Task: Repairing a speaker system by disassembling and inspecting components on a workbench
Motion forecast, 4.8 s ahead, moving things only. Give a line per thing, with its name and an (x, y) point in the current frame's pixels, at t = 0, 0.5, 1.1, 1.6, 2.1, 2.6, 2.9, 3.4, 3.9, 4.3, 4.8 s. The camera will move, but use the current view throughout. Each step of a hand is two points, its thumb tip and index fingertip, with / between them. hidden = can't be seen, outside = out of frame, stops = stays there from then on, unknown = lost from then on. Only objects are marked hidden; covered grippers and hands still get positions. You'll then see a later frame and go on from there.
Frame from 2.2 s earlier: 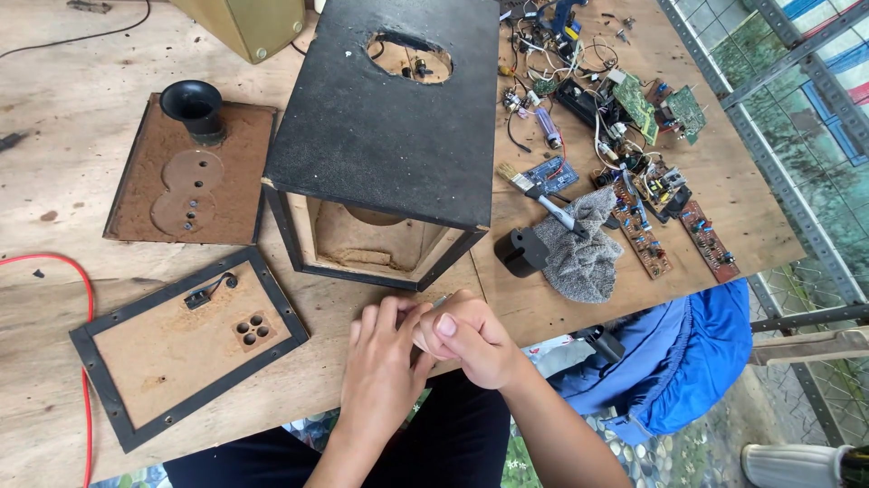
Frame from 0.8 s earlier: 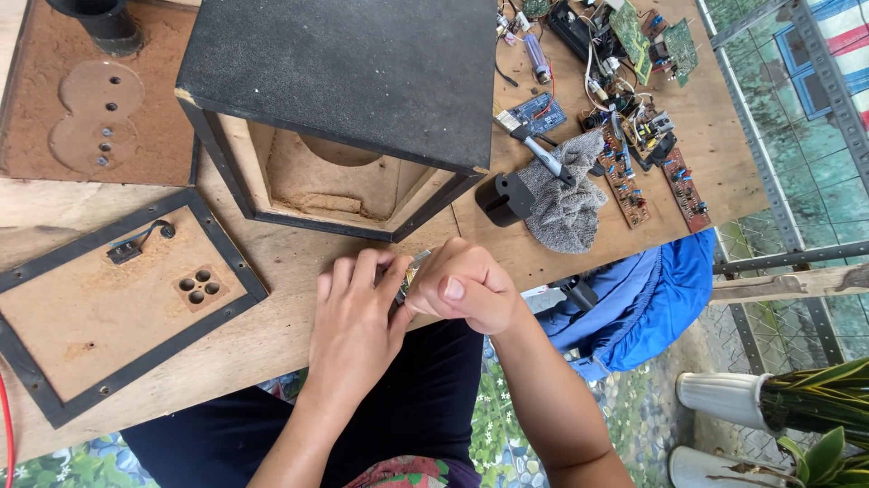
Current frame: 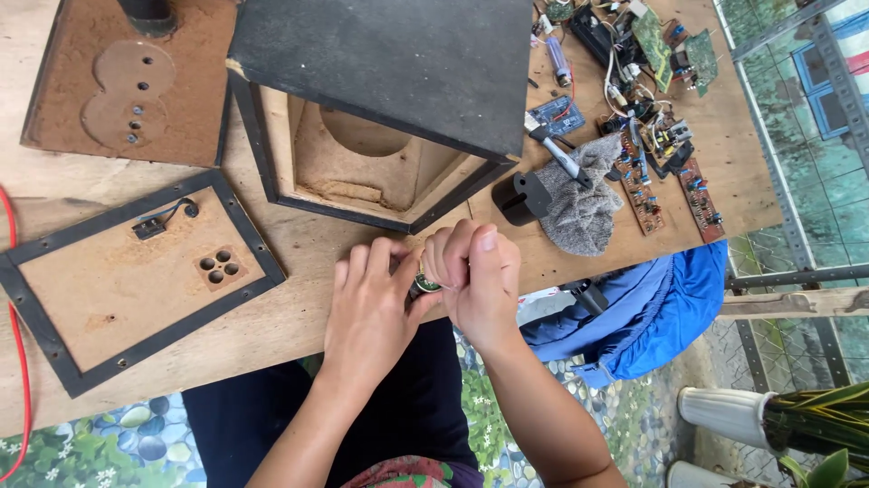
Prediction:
left hand: (439, 304)/(419, 265) (430, 304)/(421, 258) (432, 301)/(424, 259) (430, 302)/(424, 257) (429, 301)/(422, 258) (434, 304)/(421, 267) (423, 295)/(420, 249) (433, 303)/(423, 259) stops
right hand: (489, 225)/(456, 286) (457, 250)/(471, 302) (495, 274)/(494, 292) (458, 259)/(479, 300) (480, 239)/(458, 298) (468, 217)/(450, 283) (446, 274)/(444, 331) (501, 228)/(468, 287) (461, 261)/(493, 300) (501, 242)/(476, 303) (522, 239)/(480, 295)

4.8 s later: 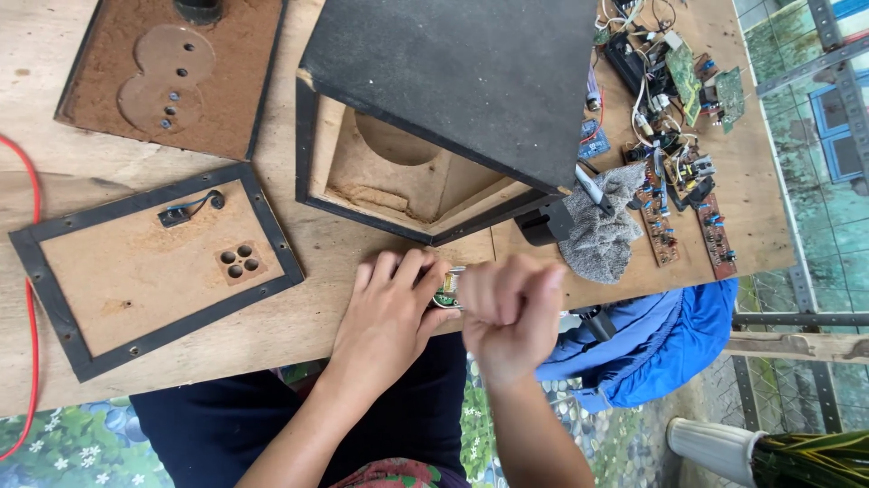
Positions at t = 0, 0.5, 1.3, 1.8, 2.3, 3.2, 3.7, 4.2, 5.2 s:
clear-handled screwdriver with brass cap: hidden hidden (479, 290) hidden hidden hidden hidden hidden (487, 321)
right hand: (560, 268)/(510, 319) (566, 279)/(516, 324) (485, 280)/(537, 287) (472, 296)/(505, 290) (470, 314)/(494, 302) (491, 312)/(502, 306) (521, 302)/(500, 315) (458, 331)/(480, 291) (443, 327)/(453, 304)

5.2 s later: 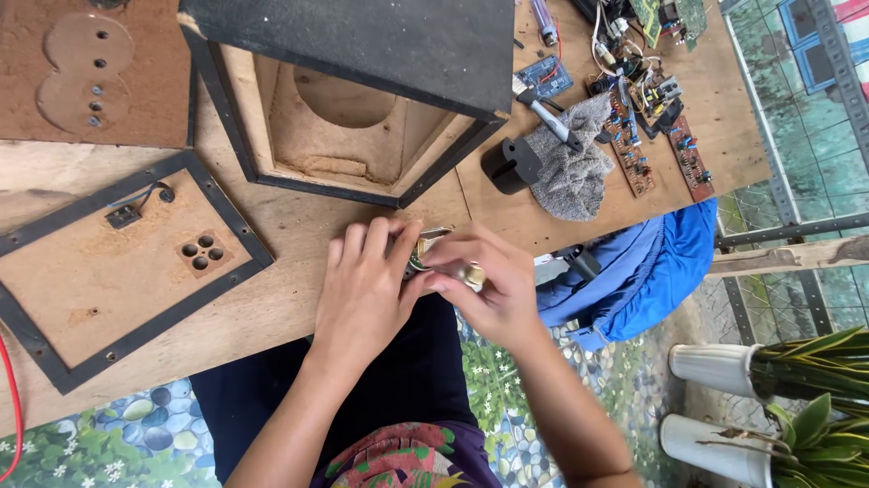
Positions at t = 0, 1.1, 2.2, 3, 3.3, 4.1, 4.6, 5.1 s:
small green circuit board with ribbon cable: (415, 263) hidden (438, 256) (438, 256) (430, 251) (439, 255) (422, 266) (419, 331)
clear-handled screwdriver with brass cap: (462, 271) (440, 267) (513, 207) (481, 184) (494, 221) (465, 247) (471, 248) (472, 293)
left hand: (426, 285)/(418, 227) (427, 286)/(420, 230) (439, 281)/(419, 231) (438, 280)/(420, 230) (431, 273)/(412, 219) (441, 265)/(435, 243) (394, 257)/(395, 249) (407, 320)/(400, 307)
right hand: (419, 284)/(426, 260) (435, 270)/(429, 259) (493, 207)/(487, 205) (474, 186)/(472, 182) (478, 225)/(467, 214) (437, 277)/(436, 228) (441, 278)/(442, 227) (442, 318)/(429, 280)

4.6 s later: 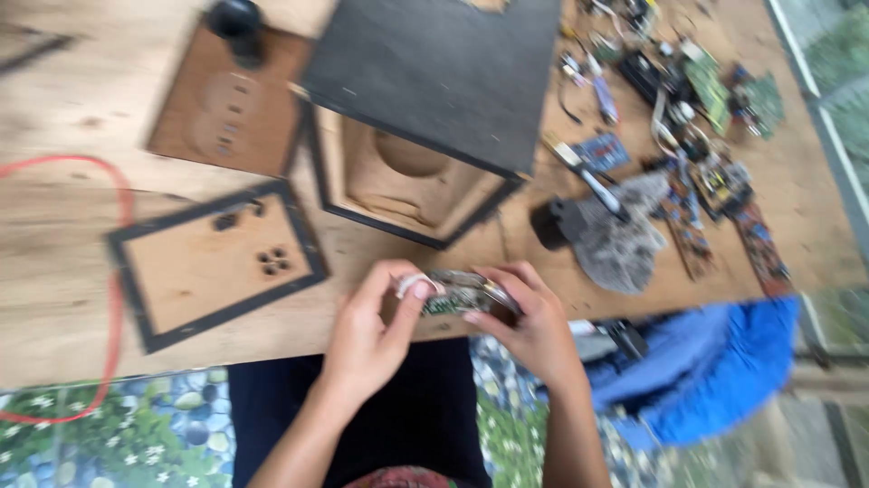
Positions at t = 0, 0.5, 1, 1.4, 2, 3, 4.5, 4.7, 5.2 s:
small green circuit board with ribbon cable: (448, 301) (432, 357) (448, 339) (449, 334) (441, 332) (533, 246) stops
clear-handled screwdriver with brass cap: (498, 294) (489, 334) (523, 334) (521, 332) (501, 338) (565, 264) (505, 290) (505, 288) (503, 295)
left hand: (421, 286)/(424, 279) (419, 341)/(416, 329) (440, 354)/(428, 326) (441, 350)/(432, 331) (438, 348)/(436, 329) (447, 321)/(440, 265) (449, 297)/(447, 275) (446, 296)/(444, 283) (447, 296)/(446, 282)
right hand: (466, 319)/(474, 270) (456, 353)/(451, 315) (482, 332)/(477, 328) (481, 331)/(478, 328) (458, 343)/(457, 317) (534, 267)/(556, 270) (471, 296)/(471, 275) (471, 294)/(468, 276) (467, 301)/(464, 287)

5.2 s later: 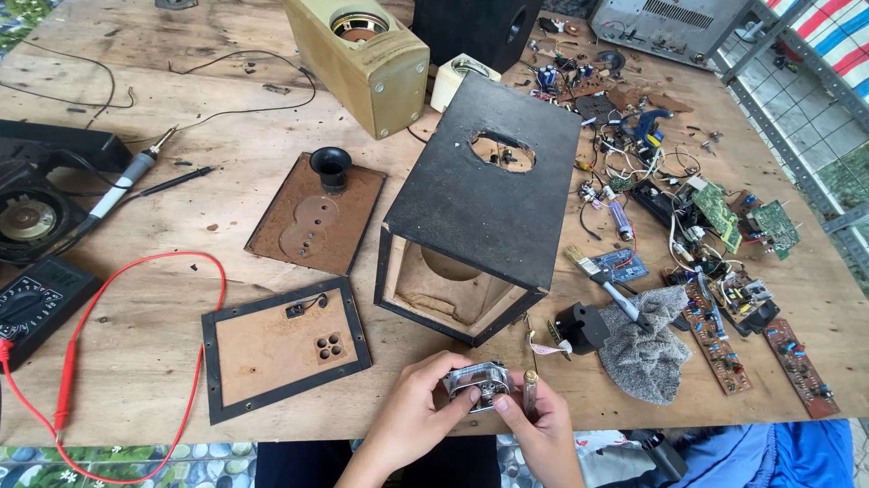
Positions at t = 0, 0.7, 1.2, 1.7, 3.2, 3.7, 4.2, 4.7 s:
small silver control panel housing: (478, 384) (478, 384) (478, 383) (479, 383) (488, 387) (489, 390) (489, 385) (508, 382)
clear-handled screwdriver with brass cap: (531, 393) (528, 393) (527, 392) (531, 386) (530, 388) (533, 382) (533, 378) (554, 378)
left hand: (479, 389)/(478, 376) (476, 392)/(476, 383) (473, 390)/(477, 377) (472, 394)/(479, 375) (480, 400)/(476, 381) (446, 434)/(461, 402) unknown
right hand: (497, 397)/(494, 383) (496, 399)/(492, 381) (493, 402)/(494, 391) (498, 393)/(493, 378) (506, 388)/(502, 384) (506, 387)/(502, 379) (509, 380)/(504, 378) (524, 376)/(524, 374)

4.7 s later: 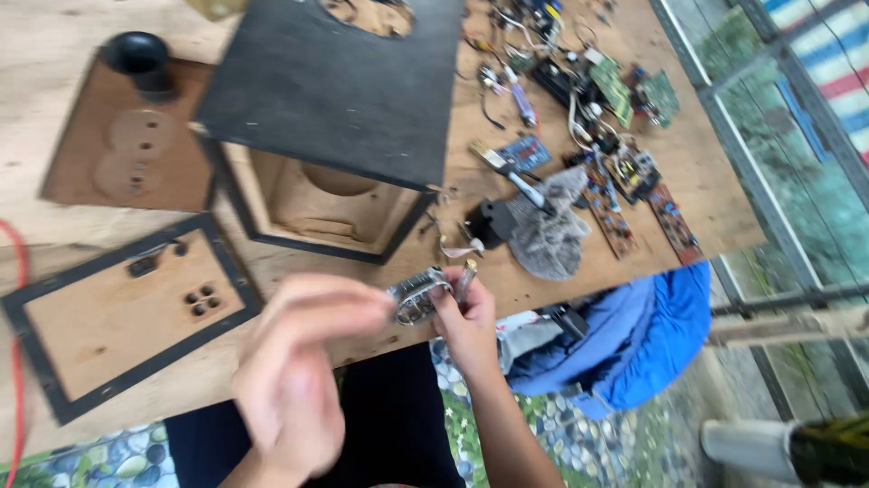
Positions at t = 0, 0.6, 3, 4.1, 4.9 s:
black wooden speaker cabinet: (333, 114) (333, 114) (333, 114) (323, 38) (296, 49)
small silver control panel housing: (420, 294) (420, 282) (428, 264) (459, 233) (432, 255)
clear-handled screwdriver with brass cap: (464, 281) (470, 278) (483, 275) (506, 244) (486, 263)
left hand: (304, 374)/(385, 327) (401, 306)/(397, 280) (336, 416)/(335, 317) (401, 191)/(203, 70) (417, 270)/(418, 235)
right hand: (434, 285)/(435, 283) (441, 287)/(439, 272) (464, 276)/(457, 270) (490, 248)/(482, 248) (449, 277)/(465, 265)

